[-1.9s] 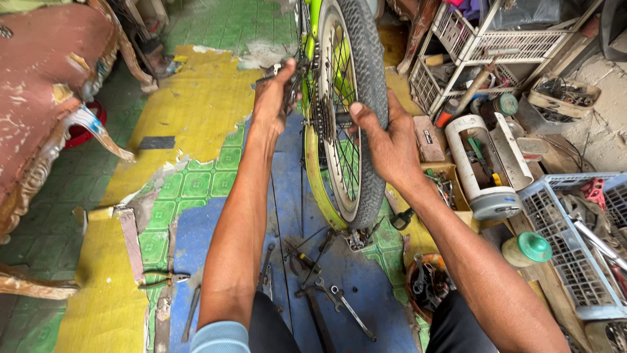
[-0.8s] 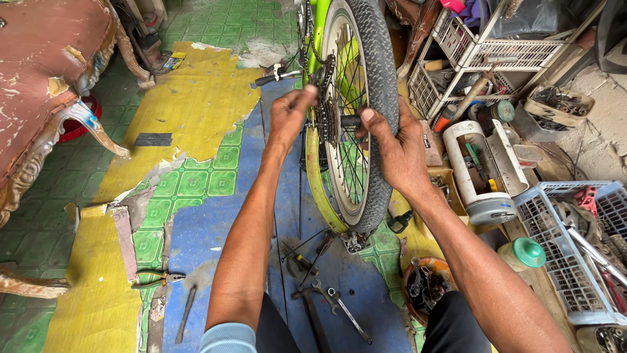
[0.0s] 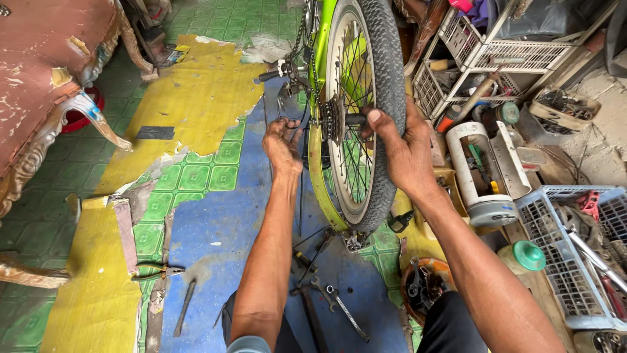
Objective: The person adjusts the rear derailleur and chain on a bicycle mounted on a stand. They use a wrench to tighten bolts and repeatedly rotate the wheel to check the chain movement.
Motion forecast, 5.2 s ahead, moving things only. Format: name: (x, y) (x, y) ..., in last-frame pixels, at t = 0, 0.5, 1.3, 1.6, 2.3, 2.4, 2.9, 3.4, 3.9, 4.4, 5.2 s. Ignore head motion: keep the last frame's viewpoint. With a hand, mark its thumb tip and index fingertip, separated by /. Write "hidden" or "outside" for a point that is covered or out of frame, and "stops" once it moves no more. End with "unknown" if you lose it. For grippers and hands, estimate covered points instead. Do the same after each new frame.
bicycle rear wheel with grey tire: (362, 116) (359, 114) (361, 112) (360, 112) (362, 109) (362, 110) (364, 117) (363, 117) (366, 117) (343, 107) (373, 113)
lime green bicycle frame: (321, 41) (321, 41) (321, 41) (321, 41) (321, 41) (321, 41) (321, 41) (321, 41) (321, 41) (393, 55) (310, 57)
rear derailleur with chain: (291, 82) (287, 76) (271, 44) (271, 60) (287, 70) (288, 70) (300, 81) (319, 93) stops
left hand: (280, 115)/(284, 113) (299, 79)/(268, 84) (287, 35)/(276, 44) (280, 52)/(271, 62) (289, 64)/(282, 72) (292, 63)/(284, 71) (309, 77)/(290, 73) (305, 136)/(304, 129) (312, 127)/(310, 114) (306, 128)/(305, 116) (306, 140)/(313, 115)
right hand: (373, 113)/(374, 108) (370, 113)/(372, 107) (370, 115)/(373, 107) (371, 114)/(372, 106) (369, 114)/(370, 108) (369, 114)/(370, 107) (371, 114)/(371, 103) (371, 112)/(373, 99) (387, 109)/(372, 103) (390, 129)/(386, 104) (396, 124)/(395, 126)

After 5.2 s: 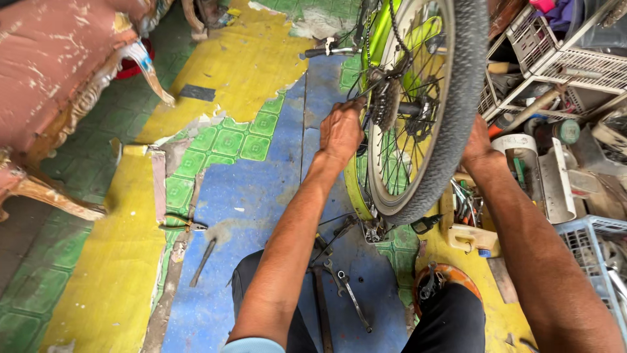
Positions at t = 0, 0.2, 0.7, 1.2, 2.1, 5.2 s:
bicycle rear wheel with grey tire: (426, 106) (432, 109) (434, 108) (400, 96) (390, 99) hidden
lime green bicycle frame: (380, 34) (373, 38) (373, 39) (444, 29) (454, 44) hidden
left hand: (350, 123)/(363, 98) (354, 122)/(364, 99) (356, 125)/(364, 101) (340, 106)/(355, 88) (340, 103)/(349, 92) unknown
right hand: (447, 122)/(445, 123) (450, 125)/(447, 124) (448, 129)/(442, 123) (436, 116)/(430, 101) (436, 114)/(433, 106) (349, 270)/(349, 263)

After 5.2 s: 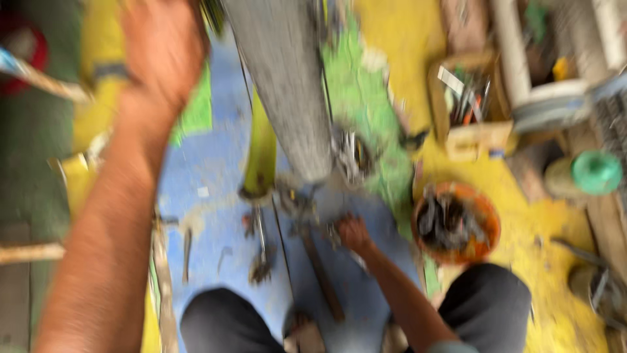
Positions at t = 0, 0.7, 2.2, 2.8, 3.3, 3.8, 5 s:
right hand: (334, 223)/(333, 215) outside outside outside outside outside (329, 23)/outside

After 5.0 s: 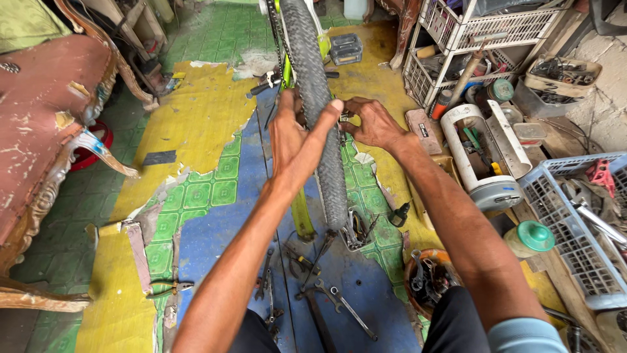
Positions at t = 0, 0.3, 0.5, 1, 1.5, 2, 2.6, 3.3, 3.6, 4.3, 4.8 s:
bicycle rear wheel with grey tire: (318, 110) (318, 117) (318, 117) (318, 117) (314, 100) (304, 114) (313, 135) (320, 129) (316, 125) (308, 124) (311, 123)
lime green bicycle frame: (289, 64) (282, 63) (282, 63) (282, 63) (300, 55) (320, 61) (323, 85) (326, 85) (329, 76) (322, 69) (323, 68)
left hand: (338, 100)/(313, 97) (288, 103)/(285, 95) (259, 127)/(259, 121) (284, 135)/(273, 117) (280, 126)/(271, 118) (278, 126)/(272, 124) stops
right hand: (343, 129)/(342, 108) (345, 130)/(343, 107) (346, 133)/(345, 113) (354, 160)/(354, 137) (308, 191)/(318, 163) (362, 127)/(362, 110) (347, 198)/(341, 177) (326, 189)/(336, 161) (334, 191)/(337, 165) (349, 118)/(341, 105) (345, 120)/(342, 111)

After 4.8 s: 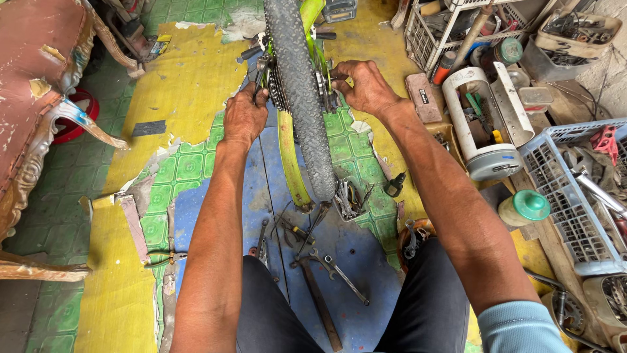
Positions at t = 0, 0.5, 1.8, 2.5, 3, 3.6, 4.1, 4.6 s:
bicycle rear wheel with grey tire: (299, 88) (294, 90) (293, 78) (298, 75) (297, 72) (293, 69) (296, 56) (297, 53)
lime green bicycle frame: (311, 24) (311, 26) (316, 21) (318, 20) (316, 19) (318, 18) (313, 14) outside
left hand: (266, 90)/(260, 91) (266, 86)/(258, 82) (326, 136)/(282, 84) (325, 135)/(283, 80) (327, 136)/(282, 81) (324, 138)/(284, 82) (328, 140)/(286, 86) (343, 143)/(304, 93)
right hand: (336, 85)/(332, 74) (333, 86)/(331, 74) (332, 88)/(332, 74) (332, 91)/(332, 77) (332, 90)/(333, 76) (345, 97)/(333, 73) (347, 95)/(334, 73) (322, 12)/(313, 10)

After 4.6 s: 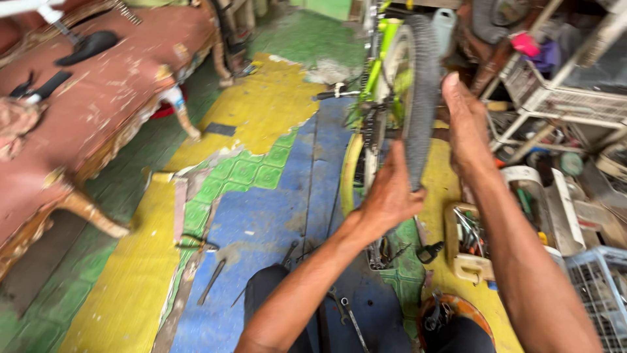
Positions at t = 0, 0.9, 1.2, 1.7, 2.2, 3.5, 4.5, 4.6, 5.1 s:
bicycle rear wheel with grey tire: (407, 108) (402, 125) (401, 125) (401, 126) (402, 125) (404, 132) stops
lime green bicycle frame: (380, 57) (372, 64) (375, 61) (382, 64) (386, 63) (391, 70) (392, 78) stops
left hand: (421, 191)/(402, 139) (391, 183)/(374, 148) (356, 158)/(352, 150) (353, 124)/(355, 129) (355, 125)/(354, 116) (355, 121)/(357, 118) (358, 117)/(358, 124) (359, 118)/(360, 122) (356, 123)/(358, 121)
right hand: (449, 85)/(433, 81) (402, 112)/(411, 84) (401, 112)/(411, 82) (398, 112)/(408, 87) (396, 111)/(406, 87) (394, 112)/(408, 82) (393, 110)/(420, 79) (394, 111)/(418, 80) (393, 109)/(414, 81)

